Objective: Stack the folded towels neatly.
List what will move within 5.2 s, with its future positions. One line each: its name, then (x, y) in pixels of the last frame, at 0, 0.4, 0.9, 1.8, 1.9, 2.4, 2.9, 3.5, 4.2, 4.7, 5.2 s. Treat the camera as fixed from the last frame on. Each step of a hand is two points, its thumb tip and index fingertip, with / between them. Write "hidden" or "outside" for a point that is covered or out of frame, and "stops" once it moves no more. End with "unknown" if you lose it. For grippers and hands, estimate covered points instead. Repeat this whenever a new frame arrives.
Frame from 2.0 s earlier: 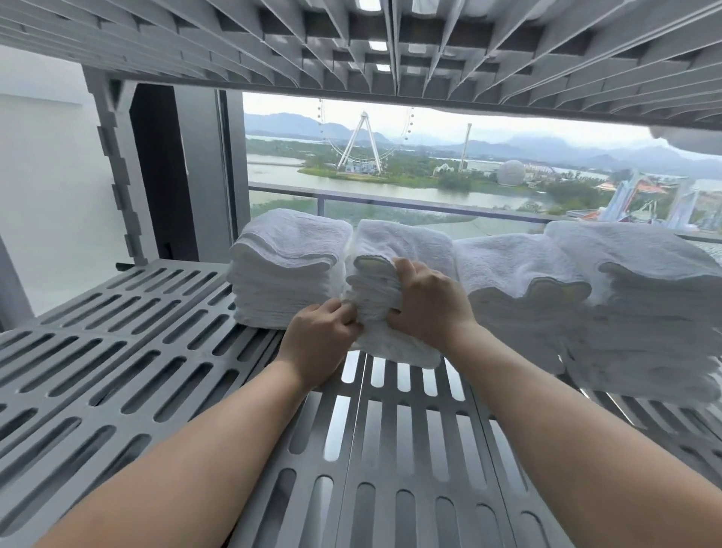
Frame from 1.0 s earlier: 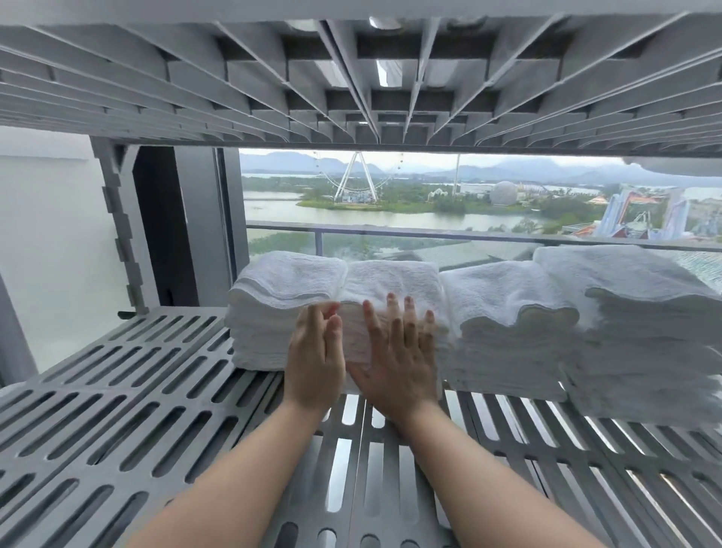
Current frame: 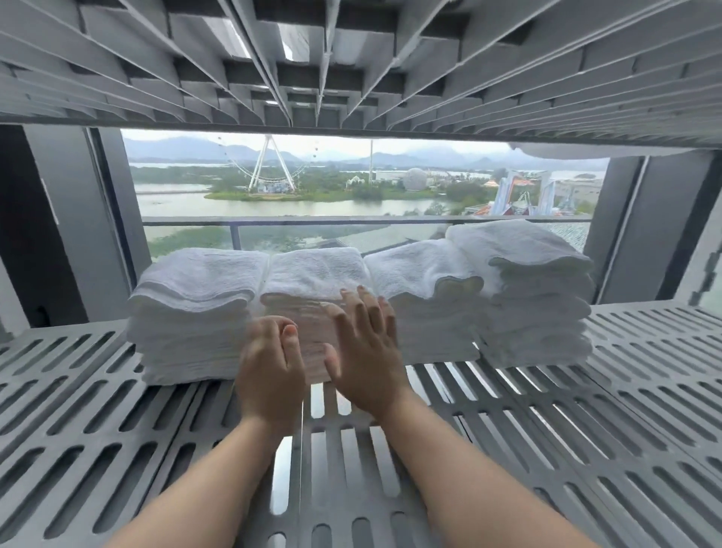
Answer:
left hand: (285, 329)/(292, 333) (381, 348)/(385, 352) (400, 328)/(390, 320) (399, 304)/(410, 289) (396, 315)/(408, 297) (388, 312)/(404, 303) (411, 322)/(401, 282) (410, 318)/(399, 275) (385, 309)/(384, 295) (389, 351)/(397, 359) (392, 375)/(403, 367)
right hand: (331, 349)/(331, 308) (406, 327)/(414, 282) (427, 312)/(432, 306) (443, 287)/(442, 289) (445, 273)/(437, 276) (423, 276)/(420, 269) (420, 268)/(419, 266) (410, 267)/(406, 267) (415, 336)/(418, 291) (441, 336)/(439, 330) (444, 324)/(441, 327)

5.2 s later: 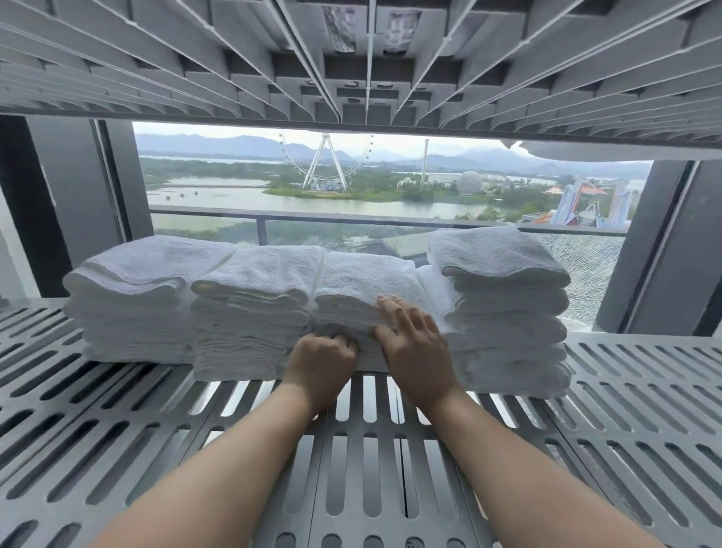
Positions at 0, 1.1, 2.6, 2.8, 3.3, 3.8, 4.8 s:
tall stack of folded white towels: (502, 310) (502, 310) (490, 311) (491, 310) (489, 311) stops
left hand: (322, 381)/(332, 375) (363, 345)/(359, 350) (425, 311)/(446, 290) (435, 309)/(451, 287) (433, 299)/(432, 273) (453, 287)/(443, 276) (448, 251)/(465, 268)
right hand: (386, 334)/(383, 337) (380, 331)/(378, 308) (520, 332)/(507, 336) (517, 336)/(503, 333) (544, 310)/(530, 313) (516, 282)/(502, 284) (518, 260)/(503, 268)

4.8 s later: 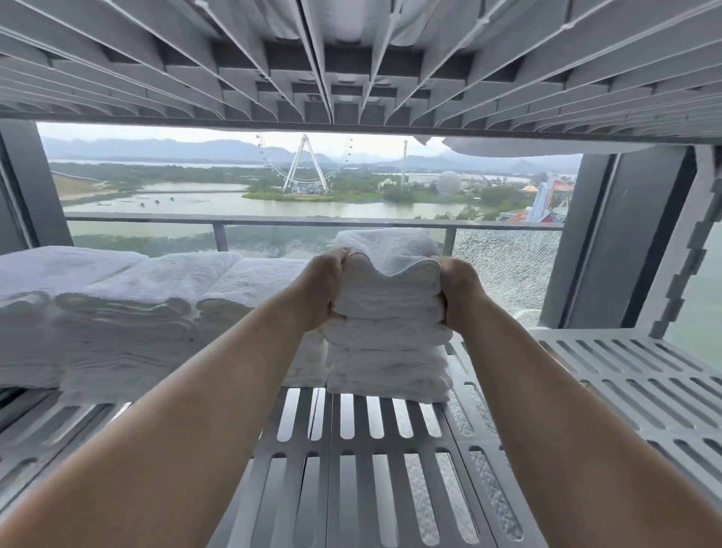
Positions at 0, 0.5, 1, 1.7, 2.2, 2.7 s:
left hand: (346, 253)/(366, 270) (356, 262)/(369, 264) (365, 252)/(377, 267) (374, 265)/(374, 262) (363, 289)/(371, 273) (358, 290)/(354, 263)
right hand: (423, 260)/(413, 268) (434, 236)/(436, 212) (382, 314)/(389, 275) (372, 325)/(392, 284) (399, 262)/(401, 257) (394, 266)/(406, 255)

